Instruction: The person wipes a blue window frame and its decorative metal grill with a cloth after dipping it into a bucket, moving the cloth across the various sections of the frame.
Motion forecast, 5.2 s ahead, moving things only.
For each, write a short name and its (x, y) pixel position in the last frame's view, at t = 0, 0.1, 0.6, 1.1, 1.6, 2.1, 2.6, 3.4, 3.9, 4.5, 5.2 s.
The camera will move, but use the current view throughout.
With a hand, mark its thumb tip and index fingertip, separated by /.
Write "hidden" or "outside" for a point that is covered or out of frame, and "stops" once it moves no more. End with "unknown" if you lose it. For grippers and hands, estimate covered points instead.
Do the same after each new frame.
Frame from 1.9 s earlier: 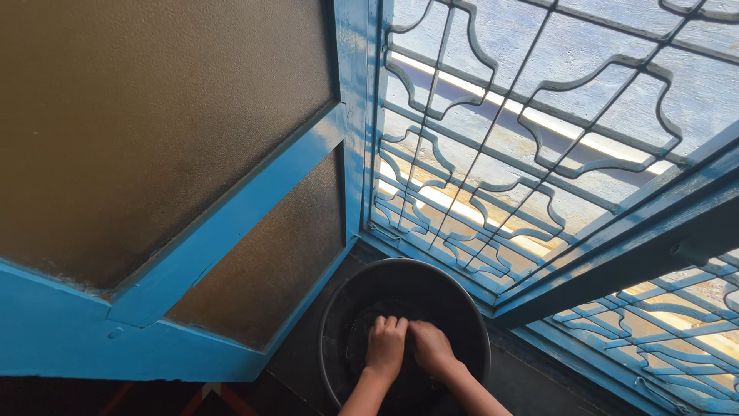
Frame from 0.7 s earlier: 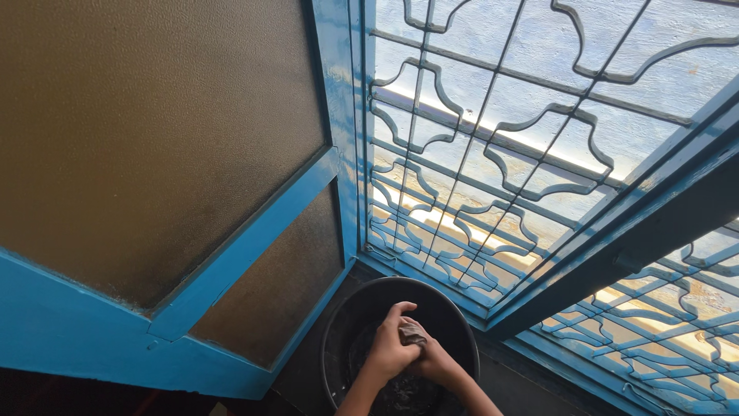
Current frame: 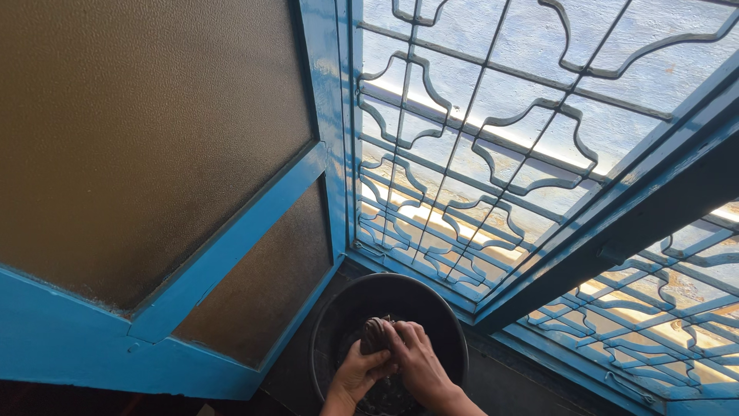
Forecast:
dark brown striped cloth: (374, 336) (375, 339) (385, 338) (395, 337) hidden hidden hidden hidden hidden (416, 347) (552, 353)
left hand: (389, 349)/(391, 340) (392, 361)/(391, 347) (398, 361)/(390, 347) (390, 338)/(381, 324) (403, 376)/(399, 368) (386, 339)/(386, 329) (398, 373)/(399, 365) (388, 347)/(384, 333) (392, 334)/(385, 332) (418, 364)/(407, 336) (542, 362)/(554, 347)
right hand: (399, 357)/(384, 321) (403, 350)/(384, 331) (399, 355)/(401, 347) (399, 347)/(401, 317) (395, 349)/(394, 341) (398, 361)/(394, 353) (399, 369)/(382, 352) (398, 350)/(401, 346) (398, 356)/(397, 347) (409, 343)/(413, 335) (565, 373)/(574, 348)

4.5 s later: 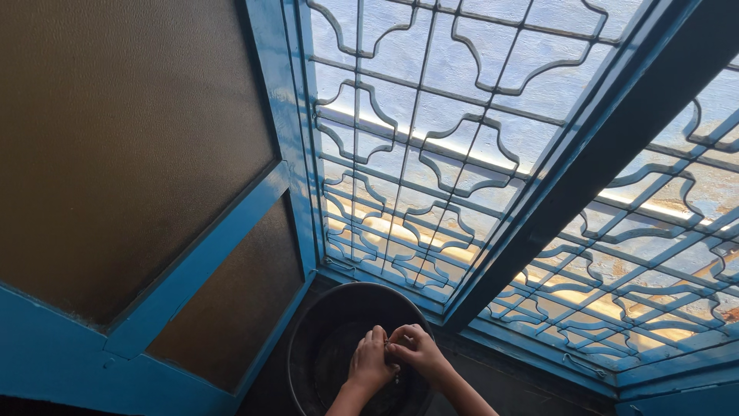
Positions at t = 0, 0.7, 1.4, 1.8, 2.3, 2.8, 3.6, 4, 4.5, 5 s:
dark brown striped cloth: (394, 350) (512, 339) (587, 333) (591, 331) (543, 360) (522, 341) (584, 363) (583, 341) (574, 329) (596, 393)
left hand: (397, 367)/(384, 341) (502, 347)/(512, 332) (571, 340)/(564, 330) (511, 268)/(509, 255) (571, 289)/(567, 254) (513, 260)/(505, 237) (459, 291)/(459, 273) (456, 284)/(453, 280) (507, 285)/(503, 275) (585, 352)/(588, 322)
right hand: (386, 347)/(390, 339) (526, 356)/(532, 332) (581, 353)/(573, 348) (701, 363)/(677, 343) (616, 400)/(591, 371) (559, 392)/(528, 374) (717, 366)/outside (729, 374)/(734, 370) (648, 325)/(650, 324) (622, 374)/(606, 343)

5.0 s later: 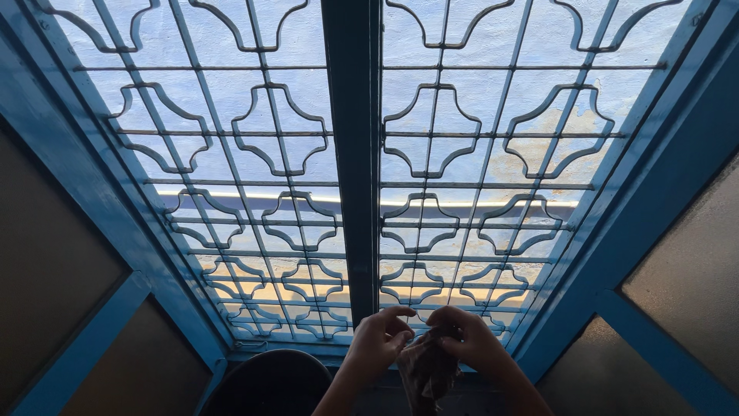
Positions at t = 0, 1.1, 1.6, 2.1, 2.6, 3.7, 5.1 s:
dark brown striped cloth: (428, 365) (433, 342) (456, 362) (444, 363) (457, 358) (442, 364) (448, 339)
left hand: (411, 336)/(414, 311) (435, 328)/(430, 320) (457, 344)/(459, 316) (419, 351)/(414, 299) (443, 360)/(440, 343) (431, 354)/(414, 343) (443, 339)/(449, 322)
right hand: (442, 343)/(429, 323) (443, 347)/(440, 334) (491, 360)/(464, 359) (491, 349)/(458, 347) (474, 351)/(465, 332) (466, 356)/(451, 342) (446, 348)/(468, 312)

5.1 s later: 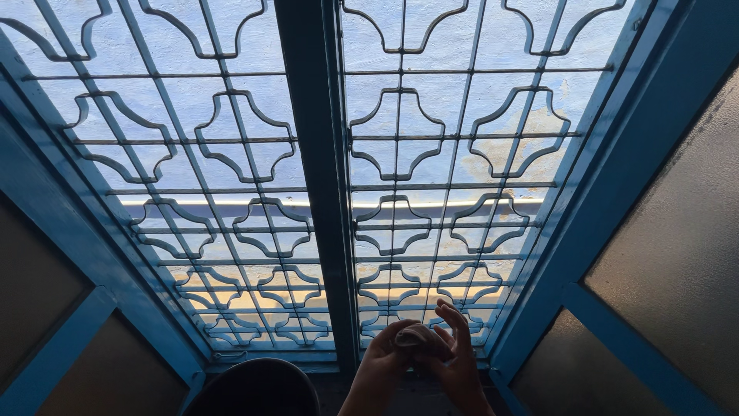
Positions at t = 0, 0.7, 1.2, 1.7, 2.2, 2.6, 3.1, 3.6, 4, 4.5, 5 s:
dark brown striped cloth: (420, 342) (412, 319) (465, 165) outside outside outside outside outside outside outside outside
left hand: (414, 342)/(421, 325) (416, 324)/(401, 297) (356, 140)/(330, 107) (338, 101)/(319, 62) (337, 102)/(322, 65) (332, 103)/(318, 66) stops
right hand: (419, 351)/(439, 314) (414, 329)/(419, 302) (462, 176)/(484, 156) outside outside outside outside outside outside outside outside

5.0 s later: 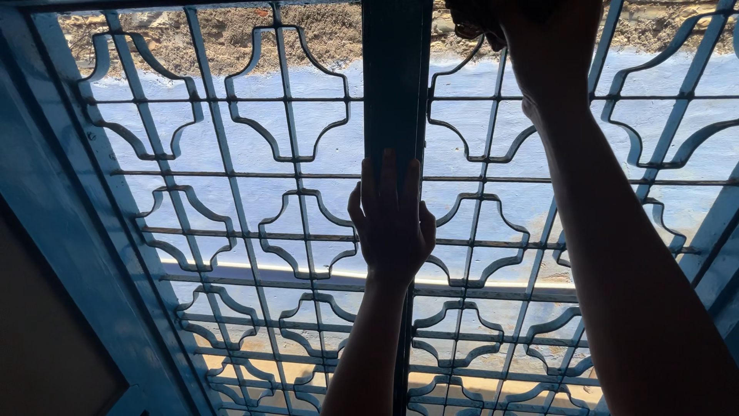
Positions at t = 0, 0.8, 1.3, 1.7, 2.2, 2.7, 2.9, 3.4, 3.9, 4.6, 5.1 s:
dark brown striped cloth: (479, 18) (457, 33) (438, 194) (478, 123) (448, 87) (427, 279) (428, 331) (451, 273) (453, 46) (442, 280) hidden
left hand: (415, 201)/(408, 163) (414, 200)/(410, 162) (420, 195)/(411, 166) (404, 191)/(381, 158) (403, 190)/(380, 157) (403, 188)/(376, 155) (403, 188)/(375, 155) (401, 190)/(364, 159) (401, 193)/(368, 162) (396, 190)/(365, 156) (416, 194)/(360, 161)
right hand: (487, 11)/outside (446, 31)/(452, 12) (433, 206)/(435, 182) (485, 132)/(483, 104) (440, 86)/(445, 54) (418, 288)/(421, 271) (419, 339)/(417, 321) (443, 282)/(441, 264) (446, 63)/(463, 23) (438, 280)/(423, 264) outside

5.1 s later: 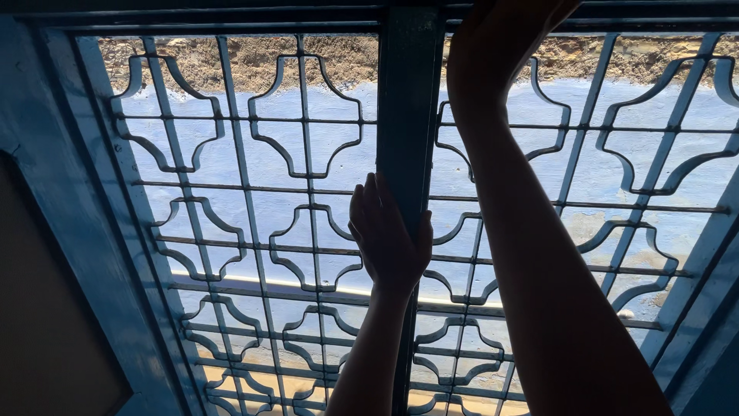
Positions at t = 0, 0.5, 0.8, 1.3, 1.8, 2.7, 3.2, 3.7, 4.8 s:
dark brown striped cloth: hidden hidden hidden hidden hidden outside outside outside (571, 26)
left hand: (427, 212)/(378, 180) (422, 213)/(373, 180) (412, 214)/(365, 181) (418, 210)/(371, 177) stops
right hand: outside outside outside outside outside outside outside outside (554, 17)/(575, 9)

